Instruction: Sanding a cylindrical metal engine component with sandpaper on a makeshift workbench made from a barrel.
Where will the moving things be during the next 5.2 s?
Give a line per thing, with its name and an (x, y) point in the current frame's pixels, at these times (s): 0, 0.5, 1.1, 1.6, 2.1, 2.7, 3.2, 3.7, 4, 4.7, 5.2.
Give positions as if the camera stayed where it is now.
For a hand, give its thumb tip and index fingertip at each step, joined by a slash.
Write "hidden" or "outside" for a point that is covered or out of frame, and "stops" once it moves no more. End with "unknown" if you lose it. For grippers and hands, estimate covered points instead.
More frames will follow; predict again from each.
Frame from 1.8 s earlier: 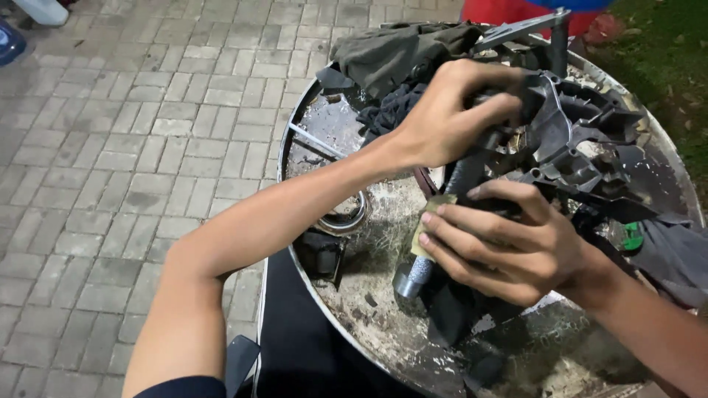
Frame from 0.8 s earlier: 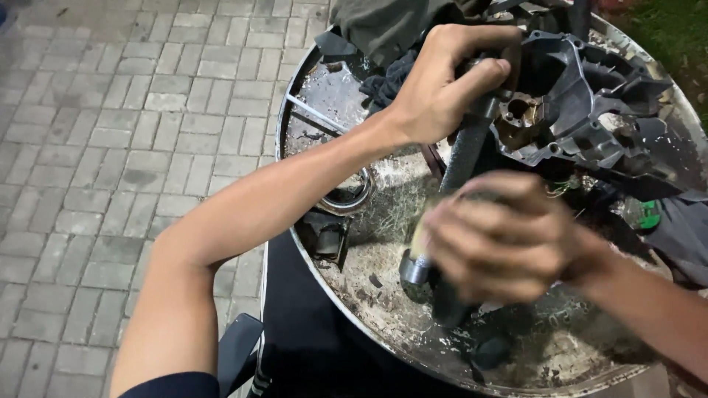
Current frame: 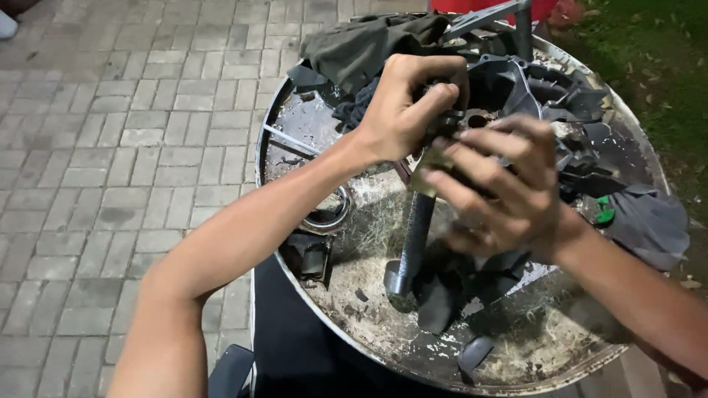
grey metal shaft with geared end: (425, 195) (427, 196) (431, 183) (429, 180) (429, 180) (413, 165) (405, 156) (399, 152) (398, 152) (408, 164) (397, 163)
small yellowish sandpaper piece: (430, 169) (434, 167) (431, 180) (420, 214) (417, 209) (408, 179) (399, 176) (387, 204) (399, 186) (386, 210) (405, 182)
left hand: (454, 89)/(443, 107) (458, 87)/(445, 110) (462, 82)/(448, 110) (460, 80)/(447, 107) (457, 80)/(449, 105) (440, 49)/(447, 79) (418, 50)/(442, 81) (393, 45)/(424, 89) (381, 58)/(417, 98) (464, 60)/(458, 101) (408, 54)/(435, 100)
right hand: (429, 235)/(433, 189) (433, 230)/(438, 176) (435, 252)/(426, 199) (424, 246)/(421, 224) (423, 217)/(430, 218) (411, 209)/(417, 174) (411, 231)/(410, 166) (395, 228)/(387, 206) (385, 192)/(401, 179) (390, 212)/(383, 212) (417, 246)/(399, 201)

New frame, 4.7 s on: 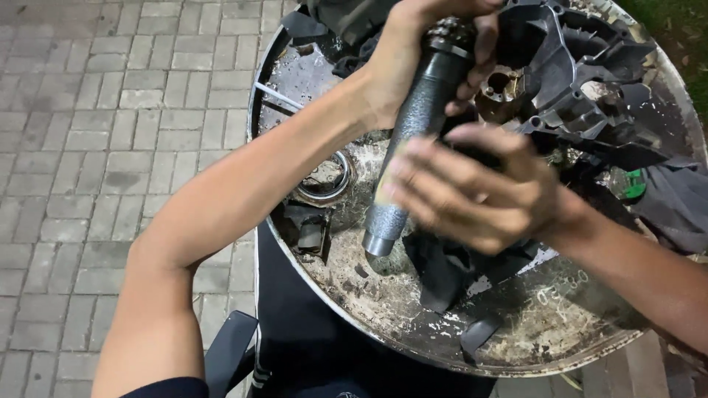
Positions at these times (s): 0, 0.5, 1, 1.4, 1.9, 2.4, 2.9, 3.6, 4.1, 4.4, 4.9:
grey metal shaft with geared end: (415, 133) (401, 132) (404, 133) (407, 132) (411, 131) (414, 138) (419, 136) (421, 147) (424, 138) stops
small yellowish sandpaper piece: (388, 186) (410, 155) (383, 186) (400, 154) (393, 161) (376, 204) (387, 183) (390, 218) (394, 193) (402, 182) (423, 161)
left hand: outside/(479, 55) outside/(450, 53) outside/(448, 57) outside/(463, 48) outside/(471, 55) outside/(478, 52) outside/(478, 54) (506, 13)/(489, 52) (508, 19)/(469, 55) (507, 19)/(465, 58) (501, 6)/(470, 53)
right hand: (392, 188)/(384, 188) (421, 229)/(402, 177) (405, 226)/(389, 198) (392, 208)/(402, 180) (394, 223)/(392, 173) (390, 245)/(390, 201) (398, 245)/(388, 196) (397, 212)/(393, 218) (398, 225)/(398, 201) (407, 201)/(403, 191) (420, 201)/(422, 168)

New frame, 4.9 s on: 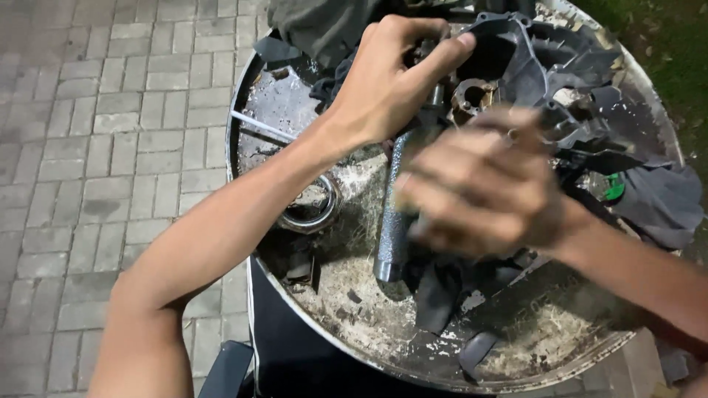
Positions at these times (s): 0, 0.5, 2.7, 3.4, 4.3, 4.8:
grey metal shaft with geared end: (405, 161) (411, 162) (402, 157) (395, 158) (421, 172) (417, 172)
small yellowish sandpaper piece: (407, 186) (380, 227) (395, 212) (387, 206) (418, 148) (435, 138)
left hand: (472, 33)/(445, 76) (474, 34)/(459, 57) (440, 41)/(444, 80) (413, 27)/(446, 79) (421, 13)/(437, 84) (420, 15)/(433, 82)
right hand: (408, 227)/(407, 192) (384, 238)/(384, 232) (411, 211)/(415, 211) (414, 223)/(401, 194) (433, 209)/(431, 139) (448, 206)/(439, 137)

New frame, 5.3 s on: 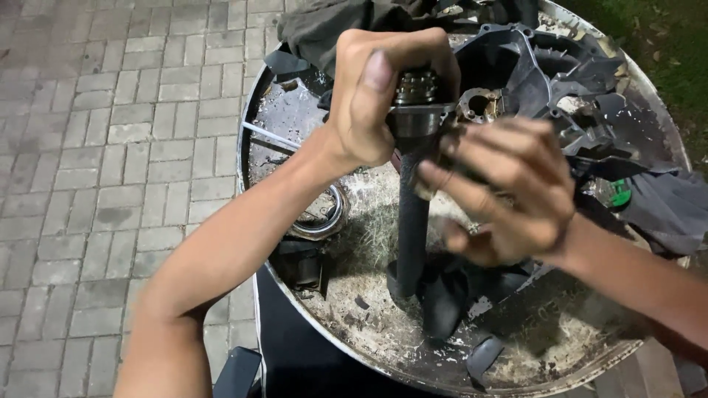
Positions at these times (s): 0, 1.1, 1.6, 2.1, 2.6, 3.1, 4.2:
small yellowish sandpaper piece: (434, 168) (442, 150) (442, 145) (443, 144) (438, 149) (427, 158) (443, 140)
left hand: (383, 59)/(447, 98) (351, 92)/(445, 99) (352, 90)/(441, 101) (355, 91)/(440, 97) (363, 88)/(440, 98) stops
right hand: (447, 235)/(435, 163) (445, 209)/(444, 151) (444, 212)/(444, 156) (441, 210)/(438, 148) (440, 229)/(435, 152) (426, 230)/(422, 158) (433, 222)/(438, 147)

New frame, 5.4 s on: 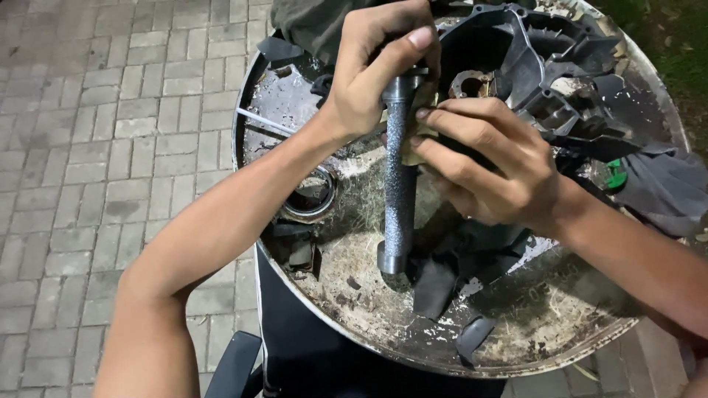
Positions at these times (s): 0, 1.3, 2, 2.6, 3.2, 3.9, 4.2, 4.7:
grey metal shaft with geared end: (400, 164) (389, 175) (380, 188) stops
small yellowish sandpaper piece: (419, 130) (400, 177) (381, 217) (384, 208) (387, 197) (389, 189) (382, 199) (383, 160)
left hand: (428, 31)/(430, 66) (401, 73)/(373, 86) (409, 132)/(362, 130) (399, 119)/(381, 76) (394, 113)/(369, 104) (382, 143)/(383, 104) (380, 147)/(387, 86) (379, 147)/(383, 86)
right hand: (427, 171)/(421, 144) (416, 178)/(417, 171) (399, 222)/(388, 212) (399, 212)/(397, 211) (405, 213)/(384, 200) (420, 300)/(387, 225) (412, 292)/(381, 221) (401, 260)/(374, 197)

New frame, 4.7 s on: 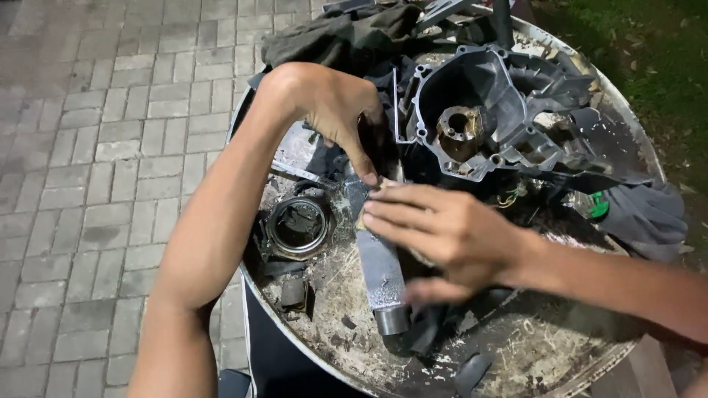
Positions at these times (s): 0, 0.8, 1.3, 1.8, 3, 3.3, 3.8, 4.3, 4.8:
small yellowish sandpaper piece: (374, 205) (361, 198) (360, 199) (375, 221) (379, 246) (374, 256) (355, 254) (370, 231) (368, 232)
left hand: (370, 187)/(371, 125) (371, 186)/(347, 147) (374, 185)/(348, 149) (378, 180)/(351, 152) (389, 168)/(363, 150) (392, 166)/(365, 143) (383, 172)/(369, 156) (379, 174)/(365, 157) (377, 174)/(370, 160)
right hand: (396, 310)/(366, 241) (389, 302)/(354, 220) (389, 302)/(358, 224) (382, 316)/(375, 266) (393, 321)/(391, 290) (400, 320)/(393, 293) (384, 345)/(356, 280) (383, 331)/(367, 261) (393, 347)/(368, 265)

